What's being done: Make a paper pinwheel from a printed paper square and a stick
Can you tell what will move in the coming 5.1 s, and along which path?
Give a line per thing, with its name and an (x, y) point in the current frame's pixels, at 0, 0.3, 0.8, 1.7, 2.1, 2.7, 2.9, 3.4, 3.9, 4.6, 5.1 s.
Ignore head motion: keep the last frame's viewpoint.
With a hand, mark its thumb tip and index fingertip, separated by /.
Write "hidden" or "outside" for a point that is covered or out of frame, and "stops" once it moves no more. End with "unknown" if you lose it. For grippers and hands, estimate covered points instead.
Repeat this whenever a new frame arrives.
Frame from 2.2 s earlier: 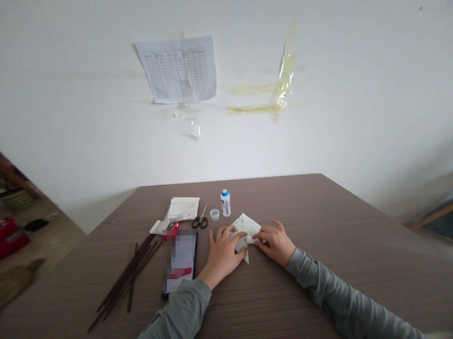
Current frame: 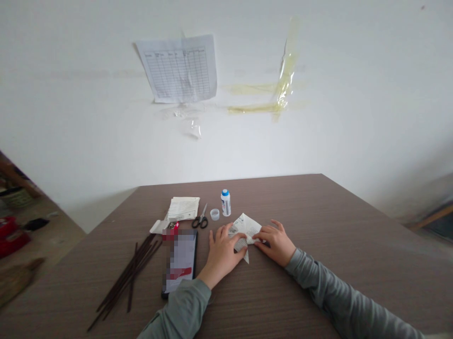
left hand: (239, 249)/(245, 238) (240, 249)/(245, 237) (240, 250)/(244, 233) (241, 250)/(245, 235) (240, 250)/(245, 234) (241, 250)/(246, 236) (240, 249)/(246, 237) (239, 248)/(243, 231) (231, 244)/(239, 234) (238, 244)/(243, 231) (238, 249)/(245, 240)
right hand: (256, 240)/(250, 242) (256, 240)/(250, 242) (255, 240)/(251, 242) (255, 241)/(250, 242) (256, 241)/(250, 243) (256, 240)/(250, 241) (256, 240)/(250, 242) (255, 241)/(251, 241) (262, 231)/(251, 229) (257, 244)/(249, 236) (255, 243)/(246, 234)

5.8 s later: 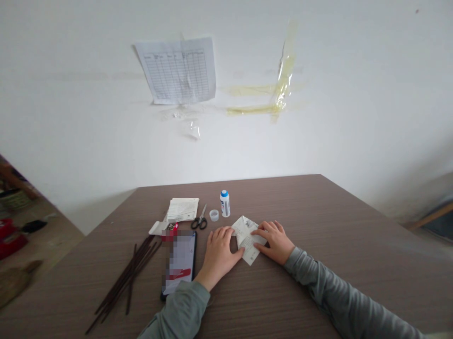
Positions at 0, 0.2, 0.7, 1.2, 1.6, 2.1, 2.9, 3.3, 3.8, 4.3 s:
glue bottle with blue top: (225, 203) (225, 203) (225, 203) (225, 203) (224, 204) (245, 200) (264, 208) (269, 210) (267, 213) (251, 219)
left hand: (237, 249)/(238, 234) (237, 248)/(235, 233) (238, 250)/(234, 232) (234, 249)/(230, 232) (233, 250)/(228, 233) (233, 249)/(230, 232) (234, 248)/(232, 234) (235, 248)/(233, 235) (235, 247)/(236, 234) (236, 247)/(237, 235)
right hand: (255, 244)/(249, 236) (254, 243)/(250, 237) (254, 226)/(249, 223) (237, 212)/(225, 209) (234, 214)/(216, 208) (254, 211)/(238, 202) (273, 216)/(257, 210) (274, 213)/(260, 207) (255, 218)/(260, 218) (241, 224)/(250, 228)

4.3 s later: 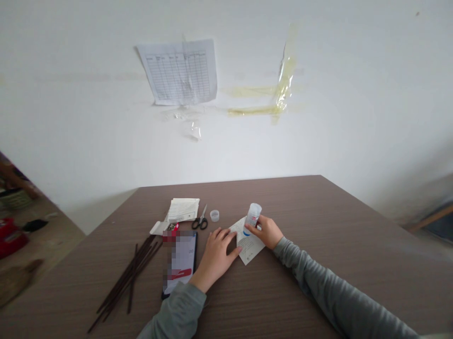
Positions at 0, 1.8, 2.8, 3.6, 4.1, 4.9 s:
glue bottle with blue top: (252, 219) (257, 216) (257, 216) (263, 211) (262, 211) (244, 204)
left hand: (237, 247)/(238, 235) (235, 247)/(237, 236) (235, 247)/(236, 234) (236, 247)/(237, 237) (235, 248)/(237, 236) (226, 246)/(230, 236)
right hand: (241, 225)/(250, 229) (245, 220)/(251, 225) (260, 219)/(250, 210) (260, 213)/(270, 213) (259, 216)/(262, 209) (240, 210)/(243, 204)

